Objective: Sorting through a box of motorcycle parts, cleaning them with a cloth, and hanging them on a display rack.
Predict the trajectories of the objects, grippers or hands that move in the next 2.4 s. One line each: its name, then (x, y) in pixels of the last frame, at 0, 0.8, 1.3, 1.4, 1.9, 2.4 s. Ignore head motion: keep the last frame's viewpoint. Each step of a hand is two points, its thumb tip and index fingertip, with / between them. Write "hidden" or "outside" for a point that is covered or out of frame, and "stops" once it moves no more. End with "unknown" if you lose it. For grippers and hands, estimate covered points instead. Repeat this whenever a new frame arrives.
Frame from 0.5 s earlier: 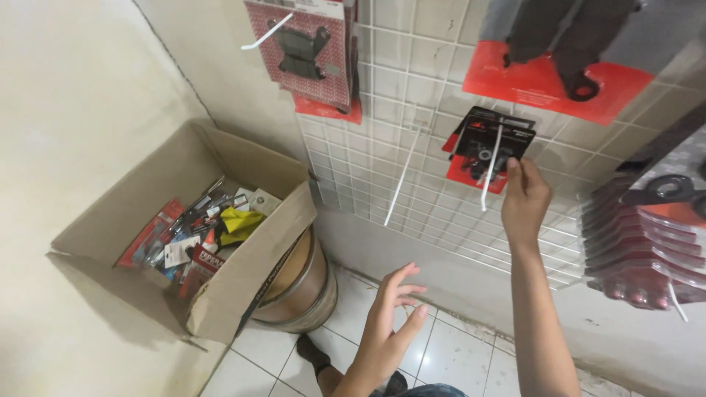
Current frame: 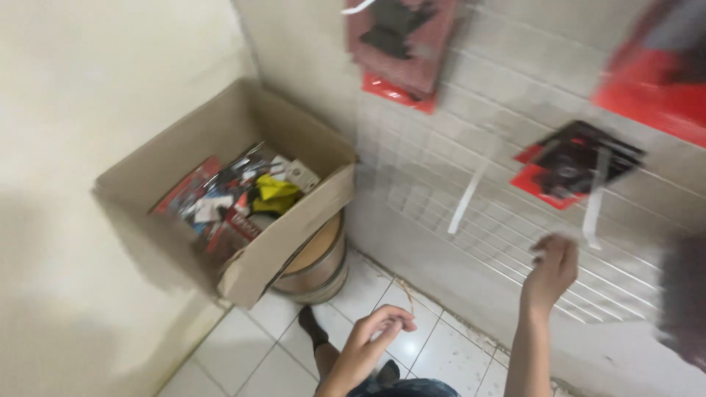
yellow and black cloth: (275, 194) (253, 196) (241, 179) (225, 180) (221, 199) (201, 188)
left hand: (399, 323)/(411, 319) (209, 234)/(221, 229) (192, 229)/(201, 225) (189, 221)/(188, 216) (193, 195)/(191, 193) (203, 193)/(198, 202)
right hand: (553, 244)/(541, 241) (250, 184)/(250, 168) (237, 174)/(241, 169) (230, 176)/(222, 166) (233, 184)/(225, 166) (220, 191)/(216, 191)

